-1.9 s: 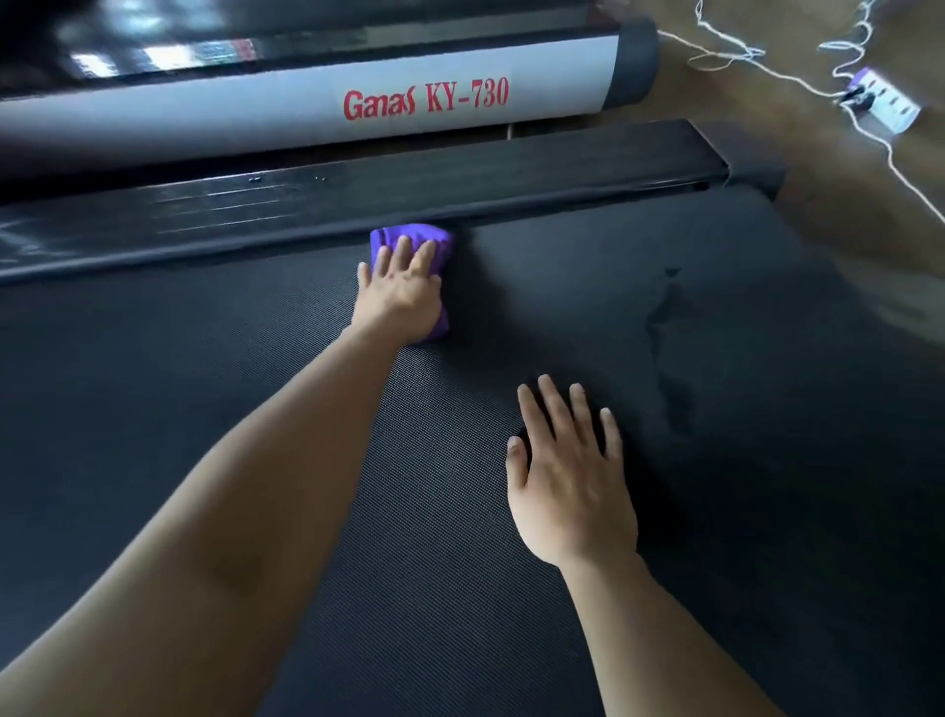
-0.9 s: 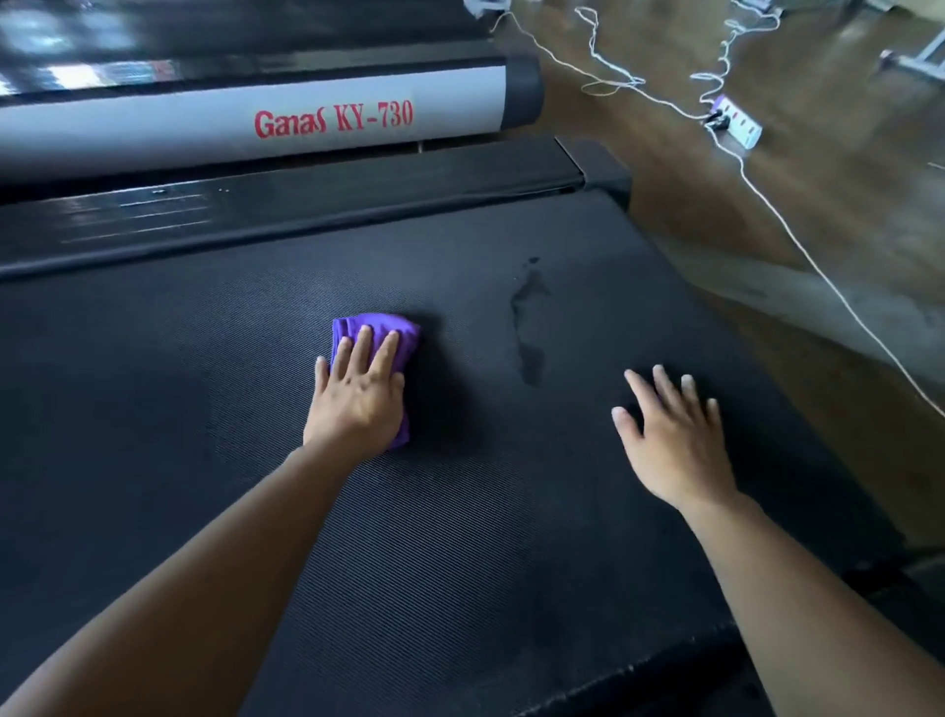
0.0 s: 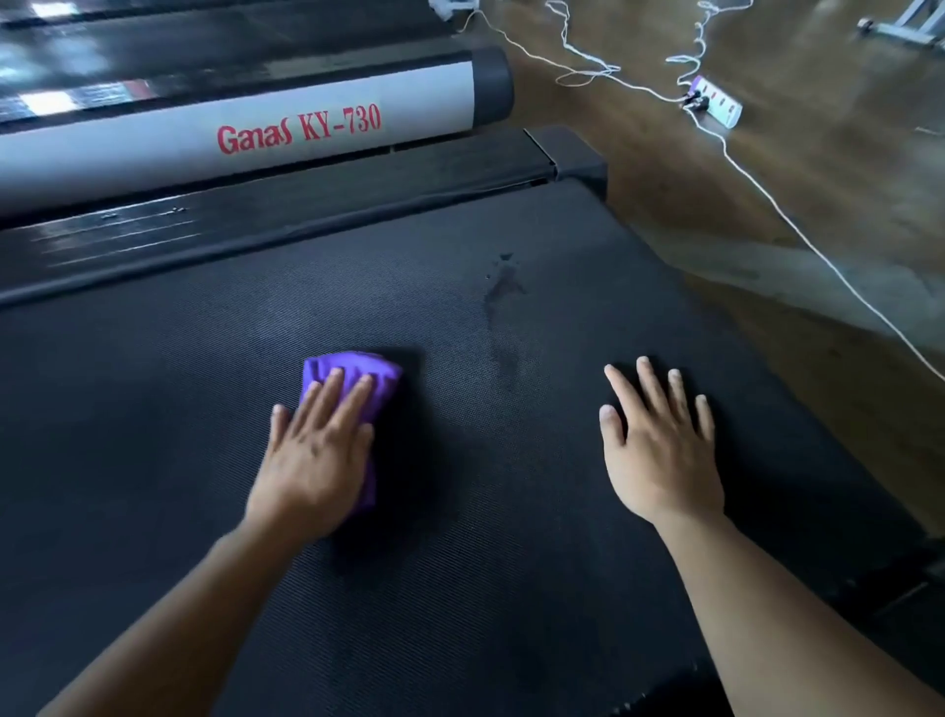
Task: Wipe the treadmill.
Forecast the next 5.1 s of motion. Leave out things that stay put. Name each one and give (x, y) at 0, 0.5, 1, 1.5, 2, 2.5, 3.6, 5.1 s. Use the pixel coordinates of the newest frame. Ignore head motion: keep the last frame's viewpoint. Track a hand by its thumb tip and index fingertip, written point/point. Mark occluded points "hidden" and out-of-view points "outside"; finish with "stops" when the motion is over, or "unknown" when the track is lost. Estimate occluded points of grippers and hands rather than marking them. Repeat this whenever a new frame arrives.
purple cleaning cloth: (350, 411) (513, 317) (375, 328) (561, 301) (445, 284) (508, 301) (389, 379) (592, 294)
left hand: (364, 426)/(363, 377) (536, 332)/(525, 290) (396, 337)/(383, 298) (575, 318)/(571, 276) (464, 288)/(450, 256) (529, 308)/(514, 269) (406, 389)/(395, 342) (600, 314)/(612, 274)
right hand: (612, 409)/(617, 369) (609, 411)/(615, 367) (612, 407)/(616, 366) (610, 409)/(611, 367) (611, 409)/(615, 368) (611, 411)/(615, 371) (611, 408)/(615, 370) (633, 377)/(633, 342)

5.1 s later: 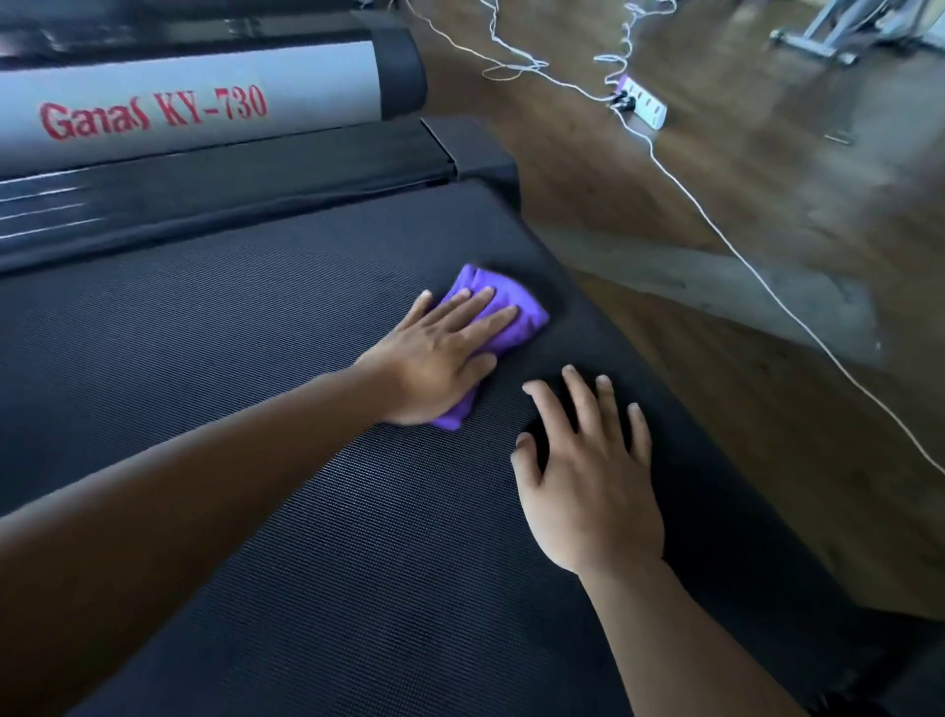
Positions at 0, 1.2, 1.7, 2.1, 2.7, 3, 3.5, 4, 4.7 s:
purple cleaning cloth: (484, 328) (516, 300) (553, 405) (614, 660) (673, 511) outside (475, 419) (464, 658) (671, 491)
left hand: (494, 355)/(509, 302) (522, 322)/(542, 278) (566, 433)/(587, 376) outside/(650, 610) (697, 550)/(711, 478) outside/(599, 696) (508, 445)/(496, 382) (478, 714)/(490, 594) (687, 525)/(695, 453)
right hand: (530, 439)/(534, 389) (532, 439)/(537, 390) (660, 562)/(656, 496) outside/(820, 650) outside/(840, 652) outside/(841, 650) outside/(845, 646) outside/(840, 652) outside/(837, 654)

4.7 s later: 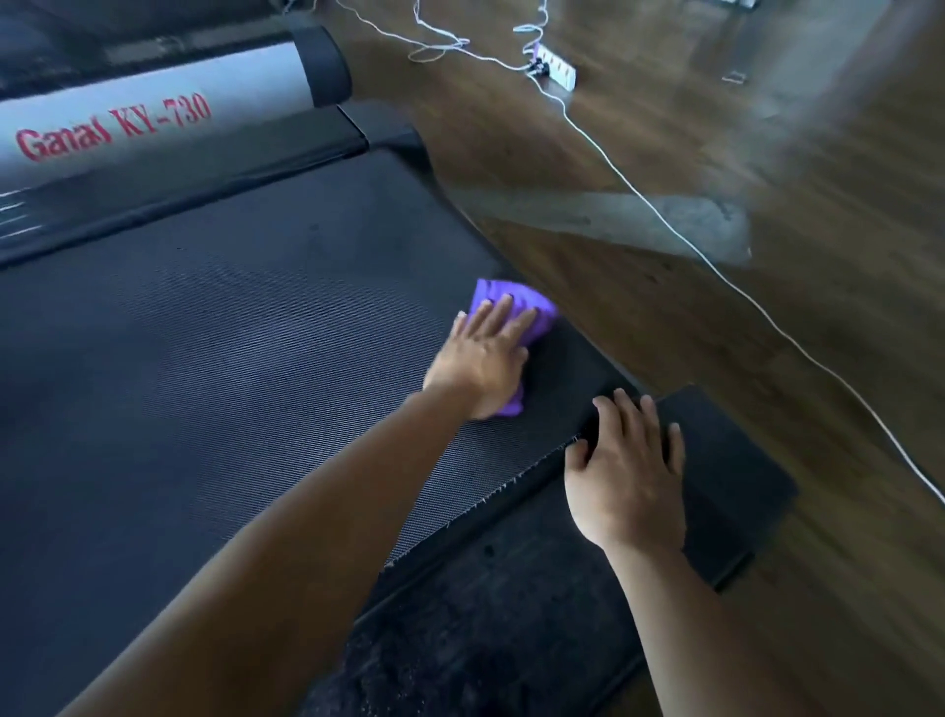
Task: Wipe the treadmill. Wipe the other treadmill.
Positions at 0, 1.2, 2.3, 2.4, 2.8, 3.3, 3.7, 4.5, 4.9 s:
purple cleaning cloth: (509, 330) (320, 442) hidden hidden hidden hidden hidden outside outside
left hand: (519, 347)/(524, 305) (315, 517)/(316, 415) unknown
right hand: (584, 440)/(600, 399) (519, 430)/(520, 433) unknown

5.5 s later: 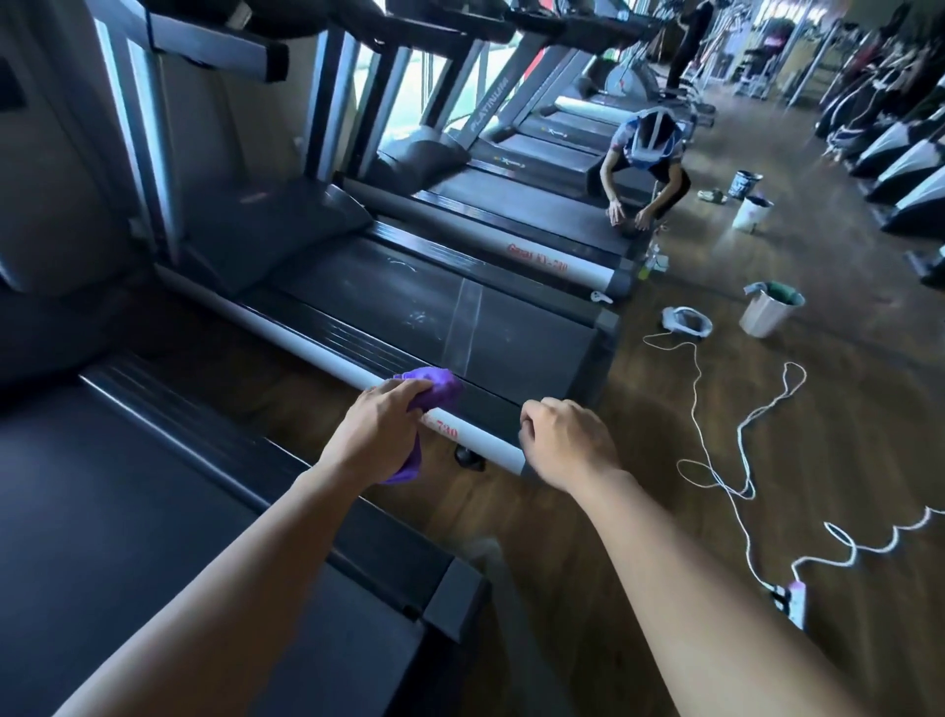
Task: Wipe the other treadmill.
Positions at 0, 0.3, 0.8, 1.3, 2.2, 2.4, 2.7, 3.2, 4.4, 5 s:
purple cleaning cloth: (419, 405) (415, 350) (440, 283) (438, 262) (333, 193) (348, 182) (386, 176) (401, 182) (391, 244) (369, 280)
left hand: (411, 409)/(428, 383) (409, 354)/(419, 331) (437, 285)/(436, 270) (435, 264)/(433, 250) (330, 194)/(331, 186) (344, 182)/(347, 173) (384, 176)/(389, 169) (395, 181)/(405, 179) (386, 241)/(396, 240) (365, 279)/(373, 275)
right hand: (525, 418)/(529, 423) (507, 364)/(509, 370) (512, 287)/(518, 293) (506, 263)/(509, 272) (421, 197)/(425, 203) (428, 190)/(431, 198) (447, 187)/(450, 195) (449, 191)/(449, 200) (420, 259)/(419, 264) (397, 292)/(396, 296)

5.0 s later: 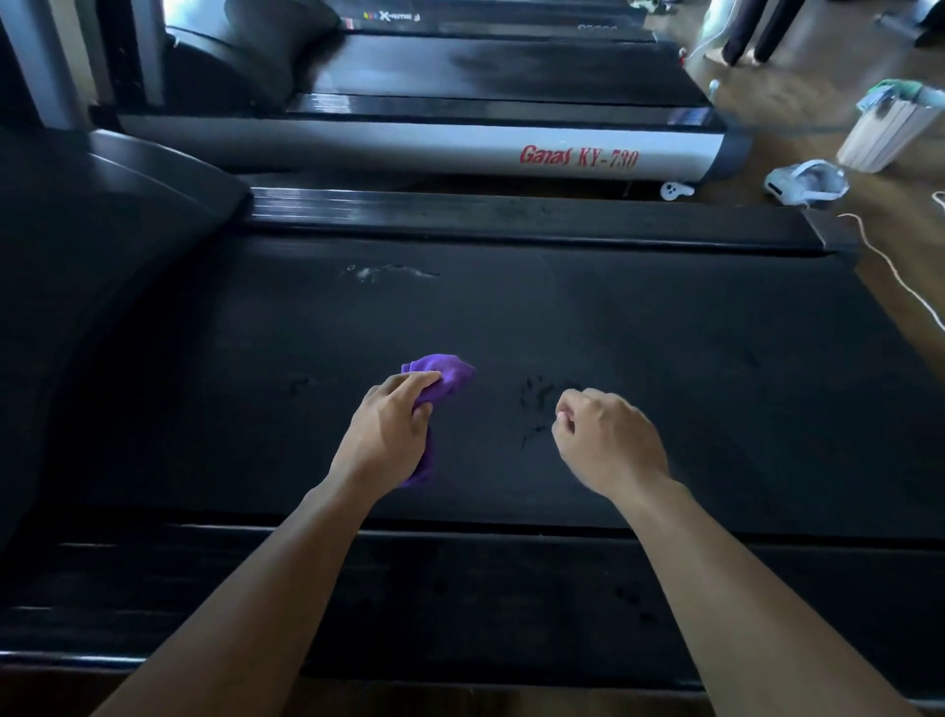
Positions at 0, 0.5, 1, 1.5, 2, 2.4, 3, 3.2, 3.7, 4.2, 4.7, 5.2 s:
purple cleaning cloth: (431, 396) (367, 419) (200, 505) (141, 507) (137, 435) (151, 415) (297, 416) (212, 434) (235, 368) (161, 438) (272, 369) (158, 410)
left hand: (419, 402)/(433, 374) (352, 427)/(369, 393) (182, 519)/(206, 468) (124, 521)/(142, 478) (128, 451)/(133, 424) (168, 420)/(157, 390) (310, 437)/(316, 402) (213, 453)/(224, 420) (253, 374)/(248, 346) (165, 454)/(168, 432) (282, 384)/(283, 354) (164, 425)/(162, 397)
right hand: (567, 409)/(567, 422) (525, 461)/(526, 476) (408, 543)/(407, 557) (334, 520)/(333, 524) (327, 445)/(345, 415) (347, 438)/(374, 407) (359, 437)/(375, 405) stops

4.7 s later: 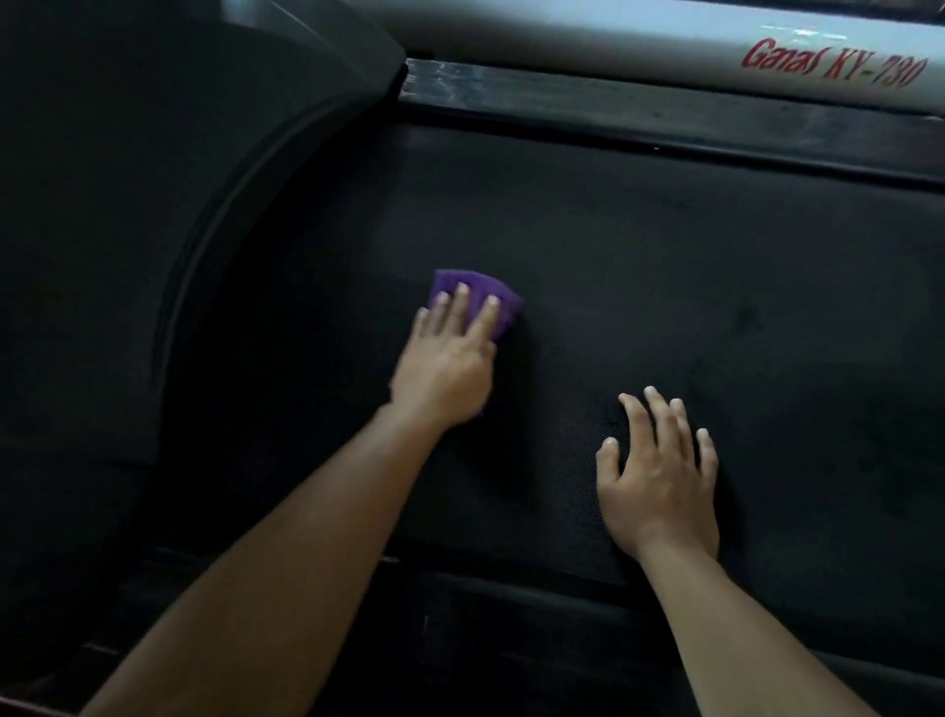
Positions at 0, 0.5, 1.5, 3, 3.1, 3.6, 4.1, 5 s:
purple cleaning cloth: (471, 319) (308, 358) (358, 321) (466, 398) (456, 356) (658, 438) (659, 363) (670, 353)
left hand: (486, 344)/(486, 297) (317, 381)/(311, 340) (381, 339)/(369, 296) (473, 425)/(476, 376) (471, 372)/(466, 326) (671, 481)/(674, 421) (684, 384)/(677, 334) (693, 371)/(689, 324)
right hand: (613, 441)/(630, 397) (611, 442)/(630, 399) (613, 440)/(631, 395) (718, 462)/(740, 416) (718, 462)/(741, 416) (729, 462)/(742, 415) stops

